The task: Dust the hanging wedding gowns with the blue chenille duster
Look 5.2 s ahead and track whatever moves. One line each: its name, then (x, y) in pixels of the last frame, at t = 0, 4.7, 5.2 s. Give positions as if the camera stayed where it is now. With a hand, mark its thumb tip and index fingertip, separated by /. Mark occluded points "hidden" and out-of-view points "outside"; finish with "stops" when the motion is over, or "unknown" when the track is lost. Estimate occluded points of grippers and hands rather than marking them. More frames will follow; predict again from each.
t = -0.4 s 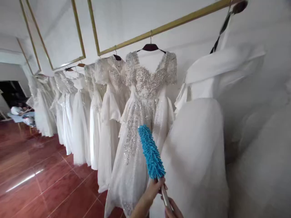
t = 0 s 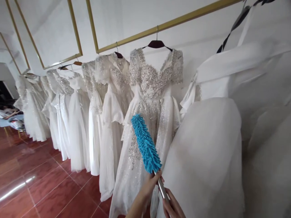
blue chenille duster: (149, 151) (98, 132) (94, 128)
left hand: (161, 170)/(161, 174) (105, 136)/(107, 140) unknown

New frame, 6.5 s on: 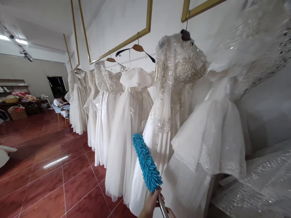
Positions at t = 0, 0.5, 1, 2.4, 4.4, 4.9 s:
blue chenille duster: (149, 170) (138, 149) (128, 141) (119, 134) (116, 129) (111, 135)
left hand: (160, 186)/(161, 191) (150, 165)/(150, 169) (135, 150)/(137, 153) (124, 140)/(126, 145) (119, 135)/(121, 142) (114, 142)/(115, 149)

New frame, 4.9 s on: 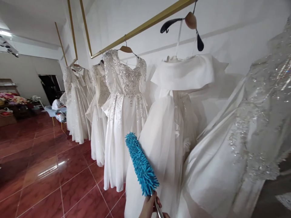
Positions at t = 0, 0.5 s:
blue chenille duster: (144, 171) (126, 144)
left hand: (156, 189)/(158, 202) (129, 157)/(130, 165)

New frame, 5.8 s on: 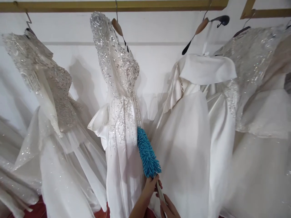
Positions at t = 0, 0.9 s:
blue chenille duster: (150, 160) (148, 178)
left hand: (159, 173)/(159, 180) (156, 190)/(156, 198)
right hand: (160, 197)/(156, 193) (153, 213)/(153, 217)

